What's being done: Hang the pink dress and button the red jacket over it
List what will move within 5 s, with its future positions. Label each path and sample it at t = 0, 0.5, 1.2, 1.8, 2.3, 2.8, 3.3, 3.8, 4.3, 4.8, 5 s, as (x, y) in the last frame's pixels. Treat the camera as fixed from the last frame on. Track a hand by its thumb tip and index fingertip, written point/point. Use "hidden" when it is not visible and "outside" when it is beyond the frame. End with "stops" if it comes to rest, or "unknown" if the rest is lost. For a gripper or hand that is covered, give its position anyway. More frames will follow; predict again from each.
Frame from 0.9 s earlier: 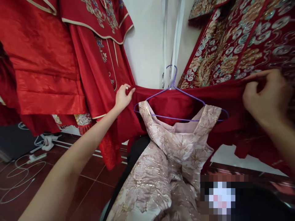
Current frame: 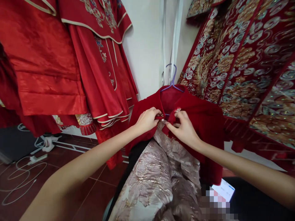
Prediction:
red velvet jacket: (183, 110) (181, 119) (177, 128) (176, 128) (177, 127) (178, 127) (188, 122) (179, 124) stops
left hand: (158, 119)/(162, 115) (161, 114)/(162, 111) (162, 116)/(164, 110) (165, 118)/(166, 114) (168, 116)/(167, 113) (167, 114)/(167, 113) (170, 118)/(170, 113) (164, 125)/(167, 123) (159, 126)/(161, 129) (150, 130)/(146, 124) (151, 131)/(148, 126)
right hand: (167, 123)/(170, 120) (172, 116)/(171, 113) (169, 113)/(170, 110) (171, 115)/(168, 112) (171, 115)/(170, 112) (170, 115)/(170, 107) (170, 113)/(174, 103) (182, 139)/(179, 139) (163, 139)/(163, 137) (168, 138)/(169, 133) (163, 138)/(163, 132)

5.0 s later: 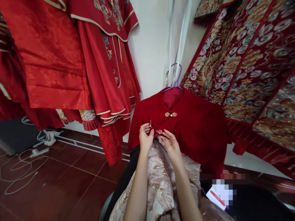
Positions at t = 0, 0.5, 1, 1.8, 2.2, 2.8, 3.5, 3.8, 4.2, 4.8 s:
left hand: (153, 130)/(149, 125) (155, 129)/(151, 124) (153, 127)/(152, 124) (153, 126)/(154, 124) (152, 140)/(147, 127) (146, 138)/(148, 138) (152, 146)/(150, 138) (157, 143)/(157, 138) (158, 144)/(159, 140) (159, 143)/(160, 141)
right hand: (164, 136)/(165, 131) (158, 129)/(160, 128) (156, 126)/(156, 124) (157, 124)/(156, 122) (173, 142)/(172, 140) (168, 145)/(167, 143) (168, 150)/(169, 149) (170, 144)/(171, 141) (164, 144)/(164, 140) (164, 144)/(164, 139)

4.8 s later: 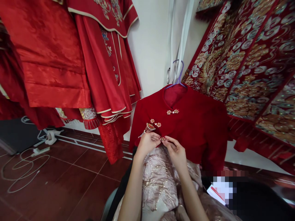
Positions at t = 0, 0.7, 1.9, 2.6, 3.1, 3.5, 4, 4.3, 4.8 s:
left hand: (160, 141)/(161, 138) (160, 143)/(163, 141) (162, 144)/(161, 141) (162, 142)/(162, 141) (162, 142)/(162, 141) (154, 125)/(155, 126) (155, 123)/(157, 122) (158, 121)/(160, 124) (175, 113)/(174, 110)
right hand: (165, 142)/(165, 137) (165, 142)/(166, 140) (167, 144)/(169, 141) (164, 144)/(165, 141) (165, 144)/(165, 142) (174, 146)/(172, 143) (172, 146)/(171, 143) (171, 149)/(169, 146) (184, 152)/(183, 152)

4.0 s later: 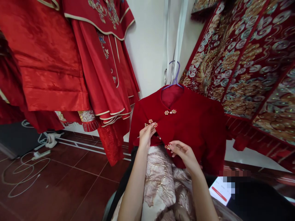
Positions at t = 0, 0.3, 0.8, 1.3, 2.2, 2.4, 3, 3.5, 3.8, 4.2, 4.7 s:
pink brocade dress: (164, 171) (164, 171) (164, 171) (164, 171) (164, 171) (164, 171) (164, 171) (168, 159) (169, 158) (169, 159) (167, 167)
red velvet jacket: (178, 123) (179, 123) (184, 124) (187, 124) (185, 127) (188, 125) (182, 102) (132, 138) stops
left hand: (154, 124)/(155, 123) (156, 122)/(158, 125) (173, 113)/(172, 110) (173, 115)/(173, 114) (163, 113)/(160, 113) (158, 119)/(154, 119) (151, 110)/(140, 101) (147, 106)/(144, 99) (147, 104)/(146, 101) (145, 101)/(143, 102) (141, 129)/(139, 131)
right hand: (171, 147)/(170, 144) (170, 149)/(168, 147) (183, 152)/(182, 152) (189, 154)/(187, 154) (185, 107)/(184, 100) (157, 112)/(168, 107) (204, 108)/(214, 103) (208, 101)/(209, 102) (203, 104)/(203, 105) (209, 105)/(206, 103) (219, 127)/(217, 129)

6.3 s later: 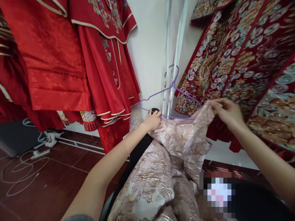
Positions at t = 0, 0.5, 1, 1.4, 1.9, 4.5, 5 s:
red velvet jacket: (131, 138) (131, 138) (131, 138) (131, 138) (131, 138) hidden (140, 127)
left hand: (162, 125)/(158, 124) (149, 116)/(150, 115) (130, 109)/(131, 108) (136, 102)/(139, 101) (151, 96)/(151, 100) unknown
right hand: (209, 104)/(209, 104) (194, 102)/(193, 103) (197, 100)/(196, 100) (198, 100)/(197, 100) (191, 103)/(193, 99) unknown

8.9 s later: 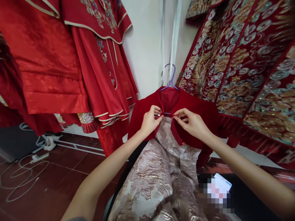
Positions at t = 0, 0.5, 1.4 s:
red velvet jacket: (182, 110) (178, 123) (177, 124)
right hand: (176, 119)/(175, 116) (175, 117)/(171, 115) (171, 114)/(170, 111)

